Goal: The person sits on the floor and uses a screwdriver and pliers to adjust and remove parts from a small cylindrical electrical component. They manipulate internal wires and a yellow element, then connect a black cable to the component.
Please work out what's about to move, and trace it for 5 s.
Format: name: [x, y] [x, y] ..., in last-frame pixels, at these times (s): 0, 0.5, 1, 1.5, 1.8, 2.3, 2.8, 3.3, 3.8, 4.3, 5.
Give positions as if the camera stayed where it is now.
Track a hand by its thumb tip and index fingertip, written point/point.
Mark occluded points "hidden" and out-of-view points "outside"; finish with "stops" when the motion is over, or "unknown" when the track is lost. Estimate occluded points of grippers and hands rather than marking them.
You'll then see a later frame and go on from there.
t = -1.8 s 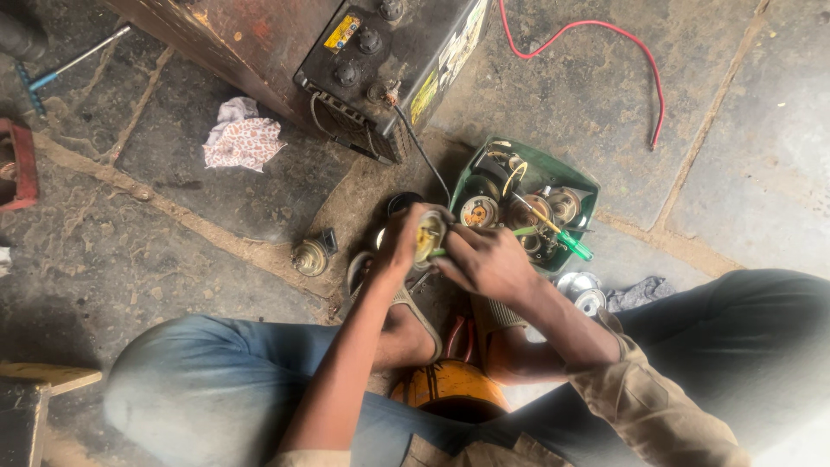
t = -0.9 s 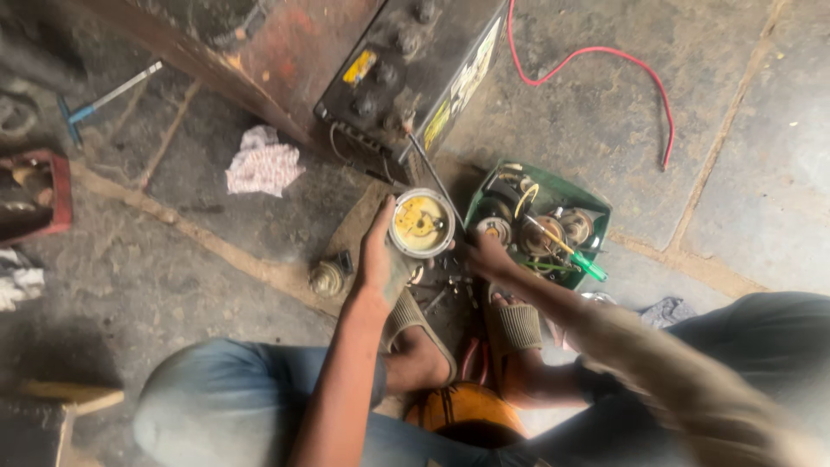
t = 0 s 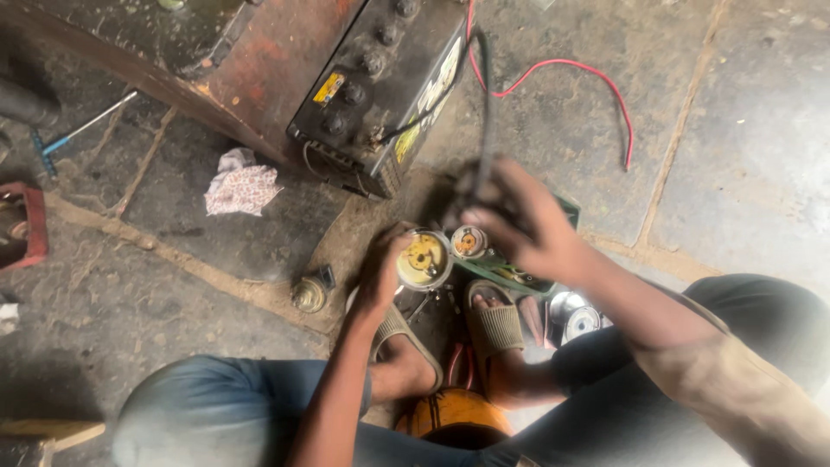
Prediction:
cylindrical metal housing with yellow insert: [421, 259] [429, 261] [439, 268] [437, 267] [435, 276] [447, 291] [454, 286] [454, 281] [451, 284] [447, 274] [438, 262]
black cable: [482, 45] [474, 52] [508, 72] [515, 73] [529, 93] [533, 84] [542, 97] [540, 110] [518, 89] [494, 91] [470, 90]
red cable: [533, 67] [533, 67] [533, 67] [533, 67] [533, 67] [531, 56] [527, 83] [482, 150] [493, 172] [519, 169] [486, 178]
left hand: [406, 239]/[421, 239] [404, 238]/[411, 225] [427, 239]/[449, 236] [424, 240]/[426, 226] [429, 253]/[436, 253] [439, 261]/[450, 260] [445, 256]/[438, 243] [452, 256]/[444, 235] [445, 268]/[441, 249] [435, 248]/[454, 248] [421, 237]/[433, 256]
right hand: [475, 221]/[470, 190] [442, 222]/[433, 203] [460, 201]/[448, 183] [461, 209]/[444, 196] [577, 148]/[564, 141] [592, 174]/[592, 158] [573, 194]/[562, 186] [513, 241]/[502, 229] [487, 222]/[488, 226] [420, 201]/[439, 200] [389, 201]/[417, 216]

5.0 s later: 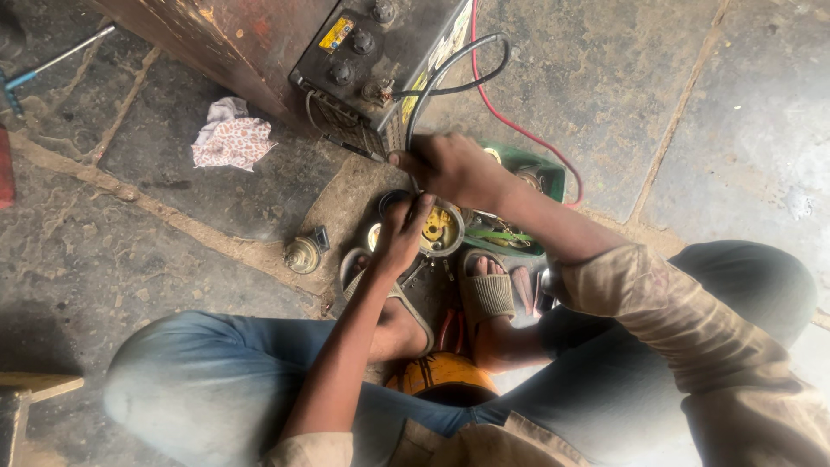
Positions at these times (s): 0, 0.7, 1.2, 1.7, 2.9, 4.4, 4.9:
red cable: [516, 128] [539, 123] [545, 129] [559, 126] [544, 135] stops
left hand: [424, 199]/[433, 221] [426, 184]/[430, 211] [418, 189]/[438, 189] [418, 187]/[439, 188] [416, 184]/[438, 185] stops
right hand: [398, 158]/[423, 177] [489, 194]/[456, 180] [456, 194]/[457, 195] [468, 193]/[479, 195] [462, 173]/[477, 175] [458, 173]/[459, 173] [461, 165]/[468, 165]

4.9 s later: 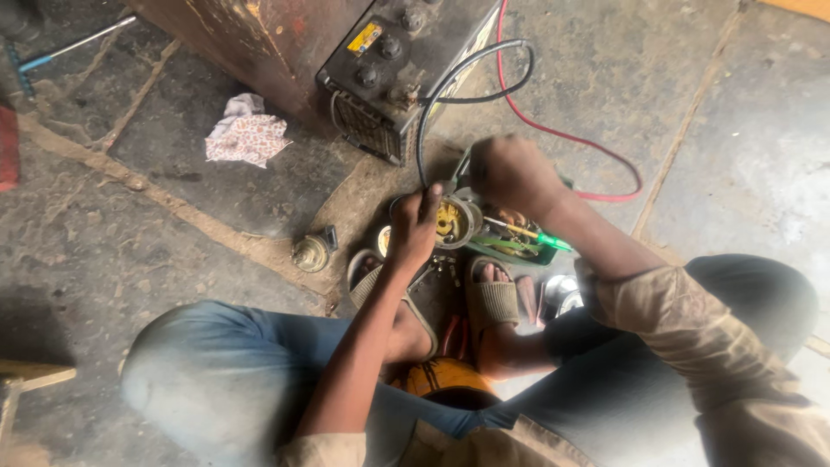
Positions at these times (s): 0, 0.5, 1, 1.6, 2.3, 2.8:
right hand: [478, 171]/[484, 173] [475, 175]/[480, 178] [472, 181]/[473, 180] [466, 215]/[455, 202] [469, 214]/[466, 197] [473, 211]/[472, 200]

